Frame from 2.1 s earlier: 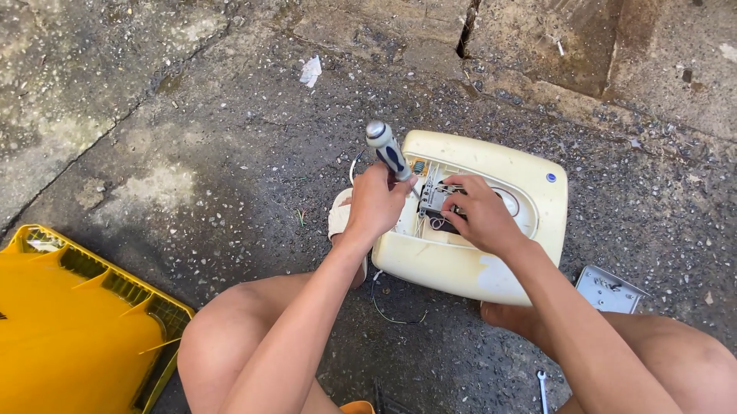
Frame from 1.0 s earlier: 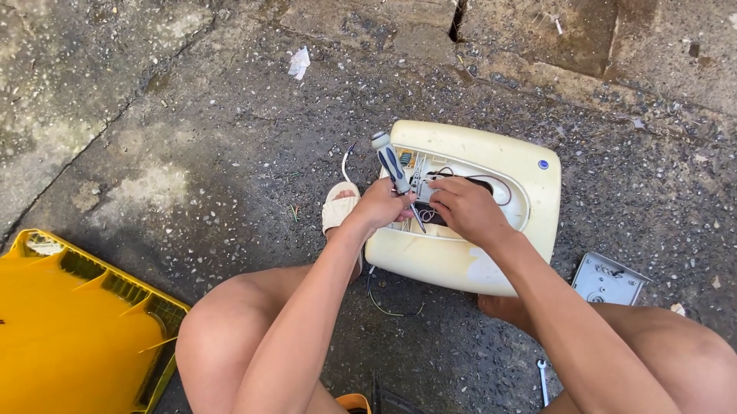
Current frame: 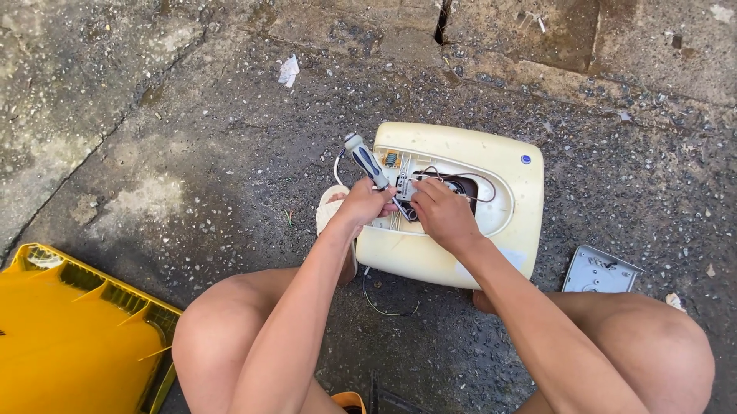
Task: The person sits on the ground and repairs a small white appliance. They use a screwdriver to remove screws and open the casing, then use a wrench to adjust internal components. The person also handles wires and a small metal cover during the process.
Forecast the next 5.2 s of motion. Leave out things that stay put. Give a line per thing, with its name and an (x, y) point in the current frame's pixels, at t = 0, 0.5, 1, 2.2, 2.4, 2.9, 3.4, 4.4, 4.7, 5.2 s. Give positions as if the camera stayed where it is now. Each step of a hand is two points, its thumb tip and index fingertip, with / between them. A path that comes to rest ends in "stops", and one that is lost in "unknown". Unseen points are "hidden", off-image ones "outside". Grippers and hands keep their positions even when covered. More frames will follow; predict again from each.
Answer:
grey and blue screwdriver handle: (367, 162) (364, 156) (349, 146) (376, 160) (374, 159) (371, 158) (413, 172) (411, 161) (410, 166) (401, 162)
metal screwdriver shaft: (401, 209) (397, 202) (389, 192) (398, 193) (397, 193) (398, 195) hidden hidden hidden hidden
left hand: (393, 189)/(388, 190) (390, 183)/(385, 183) (379, 172)/(375, 171) (391, 182)/(387, 185) (392, 182)/(387, 186) (390, 183)/(386, 185) (398, 193)/(399, 190) (410, 189)/(400, 154) (418, 194)/(406, 150) (419, 186)/(399, 151)
right hand: (413, 201)/(414, 197) (413, 198)/(415, 194) (413, 203)/(412, 203) (410, 204)/(407, 194) (411, 204)/(408, 197) (410, 205)/(409, 200) (430, 169)/(424, 157) (408, 170)/(421, 156) (404, 169)/(423, 150) (407, 176)/(423, 153)

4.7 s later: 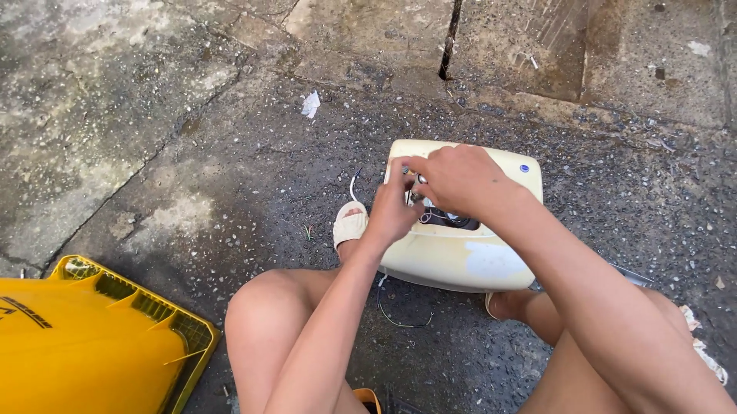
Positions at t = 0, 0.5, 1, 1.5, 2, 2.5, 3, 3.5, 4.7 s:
grey and blue screwdriver handle: (419, 182) (411, 178) (415, 184) hidden hidden hidden hidden (420, 165) (464, 181)
white power cable: (354, 193) (354, 193) (354, 193) (354, 193) (354, 193) (354, 193) (354, 193) (354, 193) (299, 168)
left hand: (427, 208)/(415, 168) (427, 200)/(409, 169) (420, 201)/(406, 168) (422, 202)/(405, 165) (425, 202)/(409, 167) (421, 206)/(410, 167) (397, 214)/(386, 176) (350, 241)/(343, 234) (287, 137)/(297, 143)
right hand: (414, 183)/(431, 167) (417, 190)/(431, 171) (419, 181)/(436, 176) (413, 183)/(431, 175) (414, 185)/(438, 174) (416, 192)/(426, 181) (417, 185)/(427, 178) (418, 190)/(428, 185) (463, 195)/(467, 173)

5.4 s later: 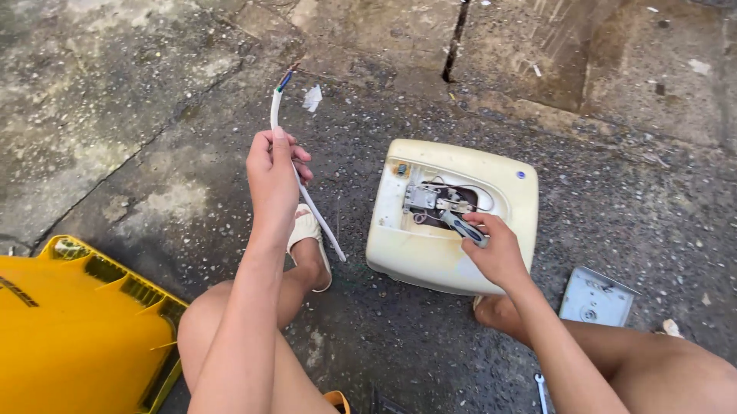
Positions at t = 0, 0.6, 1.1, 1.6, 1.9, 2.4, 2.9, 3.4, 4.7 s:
grey and blue screwdriver handle: (464, 228) (490, 196) (496, 201) stops
white power cable: (296, 178) (309, 183) (409, 206) (445, 219) (445, 217) (412, 261) (380, 276) (391, 277) (384, 185)
left hand: (274, 133)/(292, 142) (291, 123)/(305, 120) (403, 166)/(404, 175) (462, 206)/(464, 223) (455, 197)/(462, 211) (423, 206)/(434, 217) (375, 226)/(390, 224) (377, 223)/(392, 220) (390, 180)/(378, 185)
right hand: (465, 242)/(465, 217) (494, 211)/(509, 205) (488, 182)/(484, 178) (488, 153)/(476, 142) (465, 168)/(462, 154) (422, 177)/(424, 173) (394, 221)/(397, 211) (402, 226)/(403, 216) (462, 246)/(458, 235)

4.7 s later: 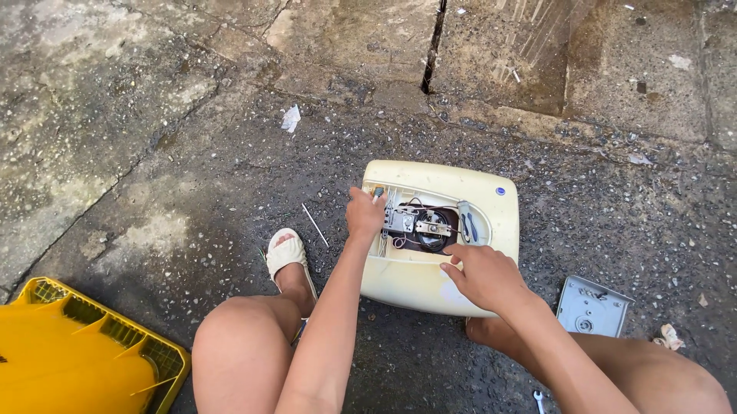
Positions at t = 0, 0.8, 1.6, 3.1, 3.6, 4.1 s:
cream-white appliance: (438, 237) (435, 231) (443, 244) (451, 249) (448, 247) (444, 237)
white power cable: (375, 200) (336, 257) (362, 234) (376, 220) (375, 247) (374, 239)
left hand: (382, 194)/(370, 199) (365, 230)/(363, 232) (377, 230)/(369, 228) (389, 210)/(380, 213) (382, 213)/(382, 222) (380, 207)/(379, 216)
right hand: (455, 266)/(451, 253) (428, 296)/(427, 251) (421, 318)/(423, 287) (418, 325)/(424, 293) (419, 324)/(423, 288) (438, 312)/(434, 268)

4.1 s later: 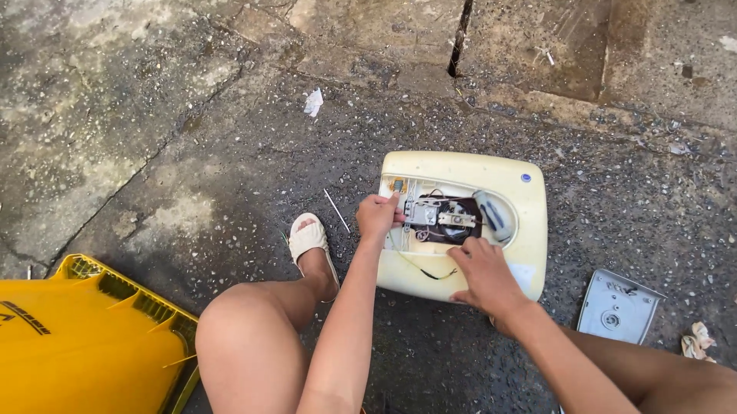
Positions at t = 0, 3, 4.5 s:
small black clamp piece: hidden (627, 290) (407, 143)
right hand: (454, 301)/(451, 258) (633, 296)/(630, 292) (474, 185)/(482, 170)

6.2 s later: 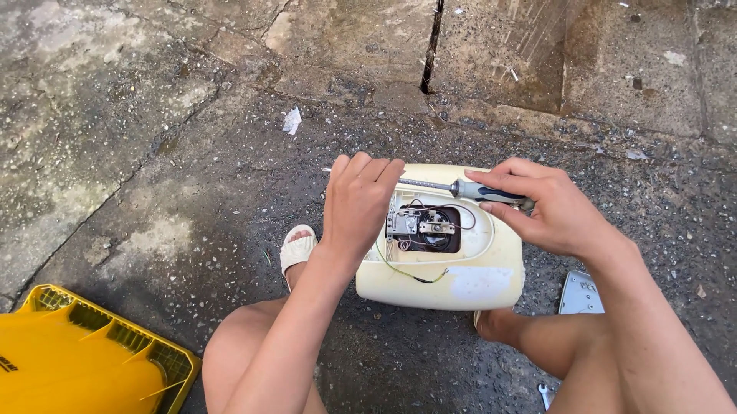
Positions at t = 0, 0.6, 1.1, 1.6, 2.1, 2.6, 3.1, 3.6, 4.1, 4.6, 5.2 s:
grey and blue screwdriver handle: (489, 192) (455, 214) (429, 209) (447, 188) (494, 204) (498, 209) (464, 223) (444, 221) (437, 216) hidden hidden
metal screwdriver shaft: (415, 183) (371, 178) (393, 167) (417, 155) (450, 162) (450, 168) (412, 197) (390, 202) (387, 200) hidden hidden
small black clamp piece: hidden hidden hidden (337, 79) (362, 203) (371, 204) (372, 207) (372, 204) stops
left hand: (397, 174)/(400, 162) (423, 177)/(423, 189) (430, 150)/(409, 159) (336, 92)/(340, 85) (364, 206)/(367, 197) (375, 204)/(372, 199) (379, 203)/(374, 201) (380, 202)/(376, 197) (381, 202)/(377, 196) (383, 200)/(379, 196) (386, 199)/(380, 194)
right hand: (489, 208)/(467, 179) (446, 226)/(433, 203) (425, 230)/(420, 208) (437, 213)/(430, 184) (479, 211)/(467, 187) (479, 213)/(466, 191) (448, 221)/(431, 200) (420, 215)/(408, 205) (413, 213)/(407, 205) (394, 180)/(391, 170) (374, 182)/(385, 168)

